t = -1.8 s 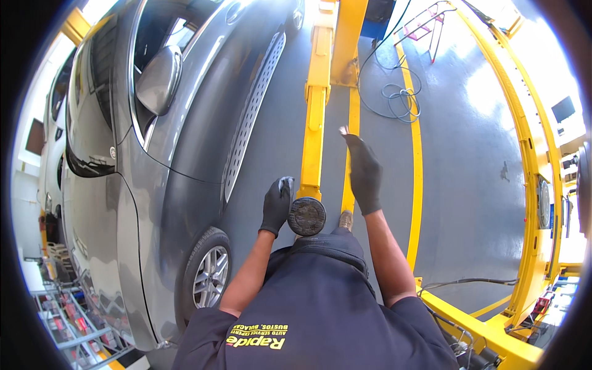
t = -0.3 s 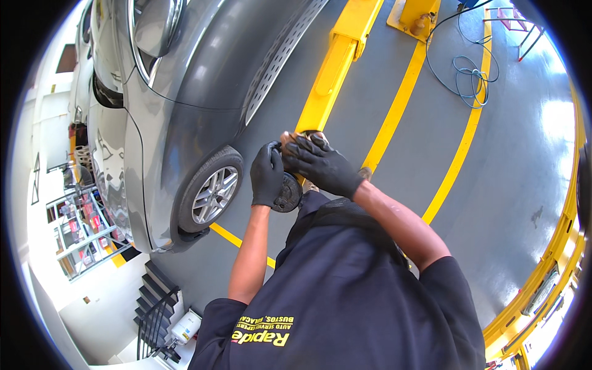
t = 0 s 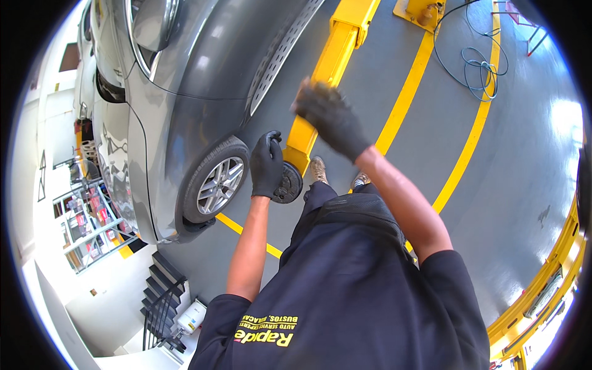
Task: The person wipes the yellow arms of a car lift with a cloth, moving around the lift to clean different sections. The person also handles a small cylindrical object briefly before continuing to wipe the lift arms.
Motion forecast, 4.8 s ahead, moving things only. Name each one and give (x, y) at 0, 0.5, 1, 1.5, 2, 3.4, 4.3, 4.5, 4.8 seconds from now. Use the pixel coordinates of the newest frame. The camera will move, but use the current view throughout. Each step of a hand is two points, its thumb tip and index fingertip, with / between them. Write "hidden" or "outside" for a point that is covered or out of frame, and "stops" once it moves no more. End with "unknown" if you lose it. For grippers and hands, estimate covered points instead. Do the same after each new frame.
black and tan cleaning cloth: (308, 91) (302, 120) (310, 121) (322, 126) (308, 116) (316, 121) (321, 103) (312, 124) (341, 76)
left hand: (274, 142)/(276, 135) (287, 143)/(287, 133) (280, 140)/(283, 127) (284, 140)/(290, 130) (278, 135)/(285, 127) (283, 135)/(284, 116) (291, 135)/(293, 117) (288, 137)/(290, 120) (286, 135)/(284, 116)
right hand: (313, 121)/(297, 112) (306, 146)/(294, 128) (307, 140)/(308, 120) (309, 133)/(332, 119) (308, 136)/(293, 118) (301, 142)/(291, 131) (316, 115)/(334, 95) (304, 139)/(323, 116) (310, 98)/(312, 81)

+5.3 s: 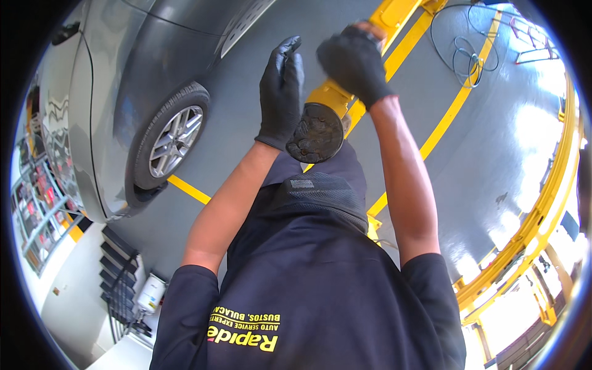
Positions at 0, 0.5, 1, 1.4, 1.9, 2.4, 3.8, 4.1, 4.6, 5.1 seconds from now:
black and tan cleaning cloth: (356, 39) (337, 69) (305, 57) (372, 25) outside outside hidden outside (497, 28) (529, 33)
orange spray bottle: hidden hidden (440, 1) (440, 1) (440, 1) (440, 1) (435, 5) (471, 12) (511, 28) hidden
left hand: (294, 58)/(297, 43) (321, 59)/(329, 52) (312, 53)/(315, 44) (374, 43)/(374, 19) outside outside outside outside (505, 41)/(495, 11) unknown
right hand: (329, 60)/(332, 60) (343, 65)/(334, 46) (456, 119)/(442, 102) (481, 175)/(478, 165) (509, 125)/(500, 118) (492, 29)/(482, 27) (439, 6)/(438, 5) (479, 11)/(477, 11) unknown

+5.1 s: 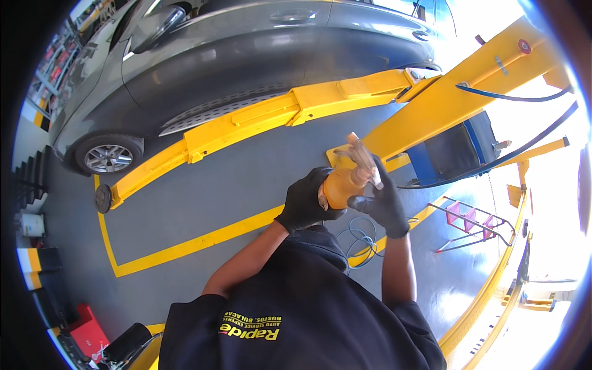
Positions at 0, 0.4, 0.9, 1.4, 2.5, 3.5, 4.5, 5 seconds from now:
black and tan cleaning cloth: (323, 195) (312, 180) (285, 143) (289, 149) (293, 151) (291, 164) (328, 187) (326, 191)
orange spray bottle: (346, 180) (337, 164) (335, 177) (335, 179) (336, 184) (320, 185) (359, 164) (349, 162)
left hand: (344, 209)/(335, 173) (332, 193)/(324, 159) (240, 133)/(279, 107) (252, 131)/(287, 111) (306, 147)/(297, 125) (295, 156)/(297, 139) (346, 200)/(341, 163) (346, 193)/(337, 164)
right hand: (345, 196)/(359, 149) (329, 160)/(334, 137) (317, 172)/(313, 159) (312, 174)/(309, 166) (314, 175)/(317, 173) (312, 188)/(307, 176) (388, 151)/(374, 128) (363, 160)/(379, 123)

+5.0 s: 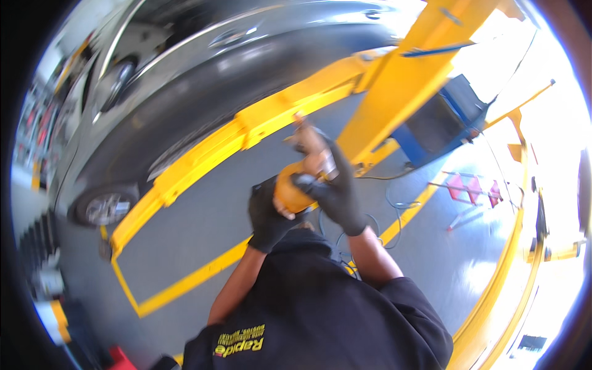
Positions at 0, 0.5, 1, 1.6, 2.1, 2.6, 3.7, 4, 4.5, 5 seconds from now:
black and tan cleaning cloth: (284, 210) (294, 212) (288, 217) hidden hidden (206, 142) (157, 193) (135, 225) (126, 225) (129, 224)
orange spray bottle: (299, 178) (312, 189) (301, 198) (327, 178) (340, 176) (344, 178) (344, 178) hidden hidden hidden
left hand: (307, 207)/(288, 181) (318, 219)/(304, 189) (304, 220)/(292, 194) (154, 185)/(149, 176) (169, 164)/(167, 153) (211, 147)/(213, 136) (159, 190)/(143, 197) (131, 221)/(126, 237) (123, 218)/(114, 229) (127, 216)/(125, 216)
right hand: (295, 178)/(308, 133) (306, 167)/(304, 151) (300, 208)/(305, 181) (325, 178)/(330, 171) (336, 173)/(341, 171) (337, 201)/(340, 198) (233, 144)/(227, 138) (166, 154)/(160, 150) (171, 155)/(168, 152) (175, 145)/(174, 142)

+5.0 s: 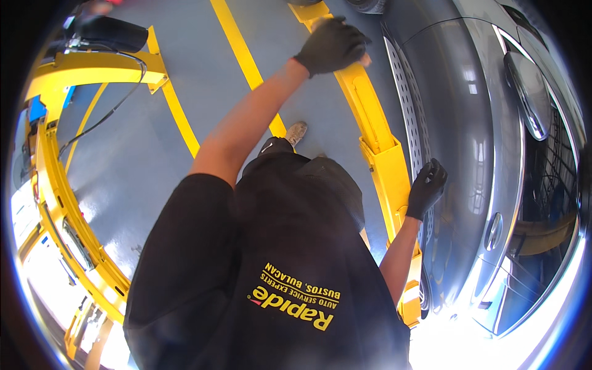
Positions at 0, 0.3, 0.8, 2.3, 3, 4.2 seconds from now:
black and tan cleaning cloth: (350, 51) (377, 113) (375, 111) (346, 50) (360, 118) (353, 117)
left hand: (363, 54)/(364, 47) (390, 156)/(399, 148) (382, 150)/(384, 142) (348, 52)/(328, 33) (348, 98)/(362, 107) (352, 116)/(346, 98)
right hand: (429, 164)/(433, 160) (431, 169)/(435, 166) (432, 171)/(436, 167) (432, 165)/(436, 161) (431, 165)/(434, 162) (375, 128)/(391, 118)

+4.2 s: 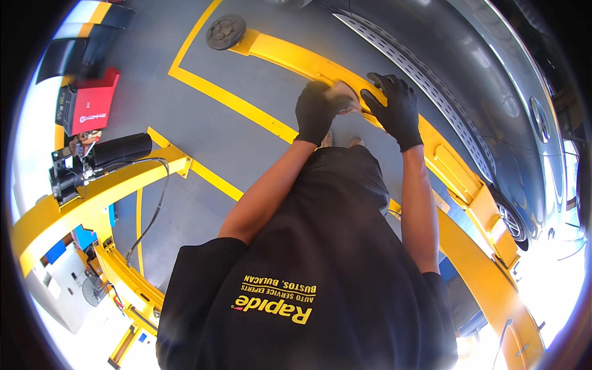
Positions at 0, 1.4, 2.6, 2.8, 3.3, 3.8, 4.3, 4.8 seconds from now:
black and tan cleaning cloth: (344, 98) (343, 63) (257, 46) (239, 60) (254, 50) (325, 28) (264, 46) (256, 36)
round black lift pad with metal stem: (226, 32) (226, 32) (231, 29) (235, 36) (233, 38) (233, 37) (180, 12) (164, 16)
left hand: (343, 98)/(327, 87) (353, 67)/(344, 54) (229, 38)/(227, 28) (226, 37)/(228, 30) (237, 43)/(231, 28) (233, 53)/(251, 21) (175, 26)/outside (158, 28)/outside
right hand: (364, 94)/(371, 77) (373, 85)/(378, 75) (261, 47)/(262, 41) (247, 53)/(245, 46) (259, 46)/(260, 40) (332, 34)/(338, 27) (259, 52)/(270, 45) (248, 41)/(254, 39)

